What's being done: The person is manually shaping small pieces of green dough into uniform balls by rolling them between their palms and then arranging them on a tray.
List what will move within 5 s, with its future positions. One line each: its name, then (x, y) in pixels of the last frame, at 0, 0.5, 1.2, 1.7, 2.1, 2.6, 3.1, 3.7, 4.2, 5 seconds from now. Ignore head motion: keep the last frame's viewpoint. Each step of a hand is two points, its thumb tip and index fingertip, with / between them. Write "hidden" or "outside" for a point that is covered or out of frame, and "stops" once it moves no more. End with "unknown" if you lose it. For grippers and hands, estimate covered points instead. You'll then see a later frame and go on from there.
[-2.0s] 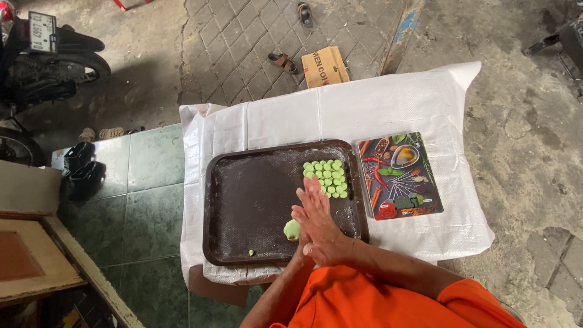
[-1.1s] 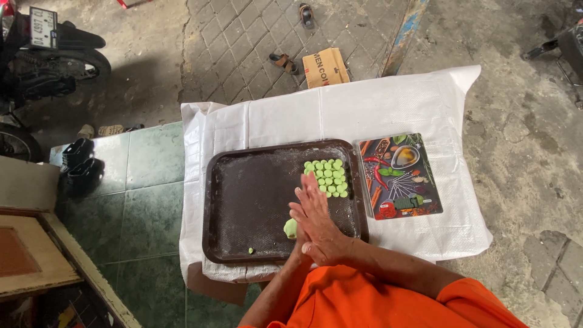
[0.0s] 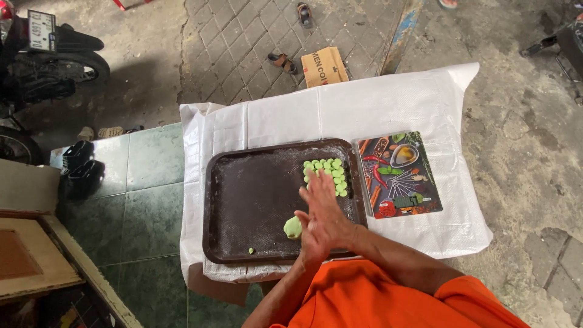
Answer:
large green dough lump: (293, 228) (293, 228) (293, 228) (293, 228) (293, 228) (293, 228) (293, 228) (293, 228) (306, 225) (306, 224)
small rolled green dough ball: hidden hidden hidden (310, 209) (314, 215) (353, 176) (336, 165) (327, 166) stops
left hand: (291, 223)/(298, 189) (294, 215)/(308, 188) (279, 201)/(303, 176) (271, 196)/(297, 171) (266, 207)/(291, 181) (257, 215)/(273, 197) (264, 214)/(277, 199) (277, 215)/(284, 200) (312, 234)/(310, 212) (313, 236)/(311, 214)
right hand: (309, 225)/(299, 188) (309, 214)/(302, 180) (319, 213)/(310, 175) (312, 217)/(311, 197) (310, 221)/(313, 211) (356, 179)/(353, 174) (339, 168)/(338, 163) (347, 168)/(333, 165) (320, 212)/(319, 208) (340, 197)/(345, 193)

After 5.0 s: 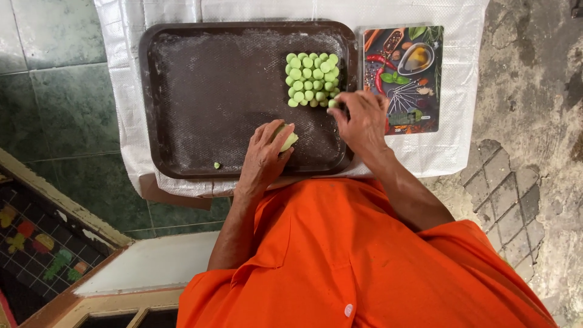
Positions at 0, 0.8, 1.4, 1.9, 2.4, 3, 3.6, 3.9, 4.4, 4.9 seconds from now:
large green dough lump: (287, 139) (299, 150) (302, 148) (266, 131) (254, 133) stops
small torn green dough piece: hidden hidden (314, 140) (356, 101) (313, 127) (399, 84) (394, 84) stops
left hand: (292, 152)/(293, 127) (307, 157)/(305, 139) (301, 152)/(300, 144) (267, 138)/(264, 123) (311, 139)/(310, 129) (246, 130)/(246, 128) (248, 134)/(233, 112) (239, 131)/(230, 113) (246, 128)/(242, 113) (254, 127)/(252, 114)
right hand: (330, 108)/(337, 103) (305, 148)/(304, 140) (316, 144)/(312, 137) (359, 106)/(361, 93) (310, 132)/(311, 125) (399, 88)/(405, 84) (423, 76)/(421, 69) (427, 73)/(426, 64) (421, 73)/(423, 64) (410, 75)/(414, 66)

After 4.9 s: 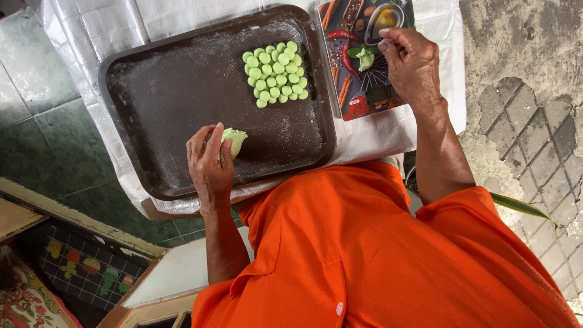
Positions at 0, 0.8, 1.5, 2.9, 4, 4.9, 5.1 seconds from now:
small torn green dough piece: (365, 59) (299, 130) (292, 138) (365, 63) stops
left hand: (226, 139)/(222, 126) (302, 140)/(297, 125) (287, 136)/(287, 135) (229, 145)/(214, 132) (237, 145)/(222, 132) (240, 144)/(239, 131) (274, 139)/(274, 129)
right hand: (381, 43)/(383, 32) (299, 130)/(304, 129) (291, 131)/(290, 135) (409, 44)/(406, 41) (313, 140)/(312, 137) (382, 59)/(387, 44) (368, 67)/(370, 59)

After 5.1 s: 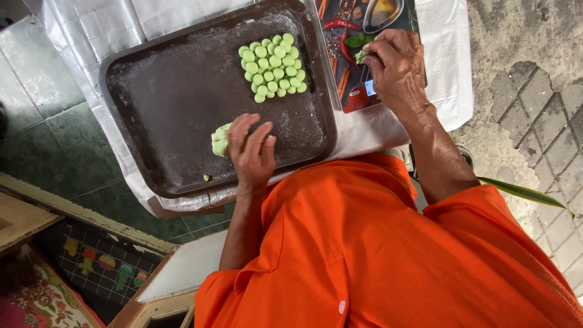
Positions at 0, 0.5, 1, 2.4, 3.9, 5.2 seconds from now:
small torn green dough piece: (363, 55) (333, 105) (374, 57) (375, 52) (342, 79) (279, 144)
left hand: (270, 135)/(270, 125) (330, 112)/(328, 103) (251, 124)/(250, 118) (218, 145)/(216, 139) (270, 138)/(266, 124) (282, 134)/(282, 137)
right hand: (366, 57)/(367, 48) (335, 106)/(336, 100) (378, 57)/(379, 52) (427, 30)/(423, 20) (340, 80)/(341, 74) (281, 137)/(279, 133)

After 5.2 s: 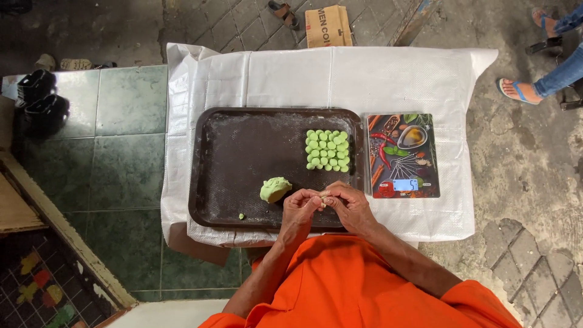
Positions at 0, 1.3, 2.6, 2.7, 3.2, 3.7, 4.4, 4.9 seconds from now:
left hand: (323, 197)/(321, 200) (317, 187)/(332, 198) (312, 195)/(323, 164) (320, 205)/(323, 170) (314, 190)/(336, 168) (316, 194)/(332, 165) (302, 189)/(324, 157) (299, 190)/(325, 157)
right hand: (325, 197)/(323, 194) (322, 197)/(319, 192) (323, 186)/(327, 150) (328, 184)/(330, 148) (328, 192)/(325, 159) (329, 182)/(326, 145) (333, 182)/(332, 149) (336, 176)/(335, 142)

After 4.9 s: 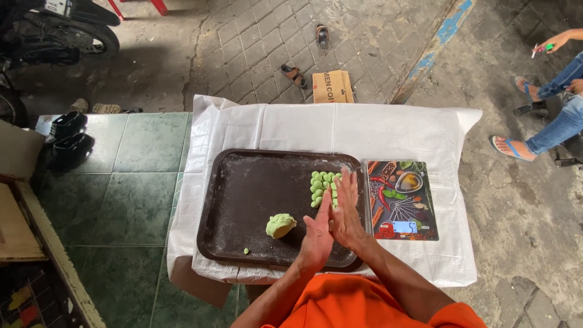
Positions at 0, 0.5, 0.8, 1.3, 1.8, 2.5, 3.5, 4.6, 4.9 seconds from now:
left hand: (303, 219)/(328, 192) (313, 219)/(336, 192) (319, 217)/(331, 191) (333, 201)/(336, 192) (319, 217)/(332, 194) (300, 213)/(320, 182) (298, 213)/(321, 181) (316, 212)/(325, 191) (320, 210)/(330, 186)
right hand: (337, 208)/(337, 177) (342, 209)/(344, 179) (331, 248)/(333, 199) (333, 219)/(335, 186) (334, 239)/(334, 193) (332, 217)/(332, 183) (325, 215)/(326, 182) (323, 221)/(315, 188) (327, 216)/(319, 183)

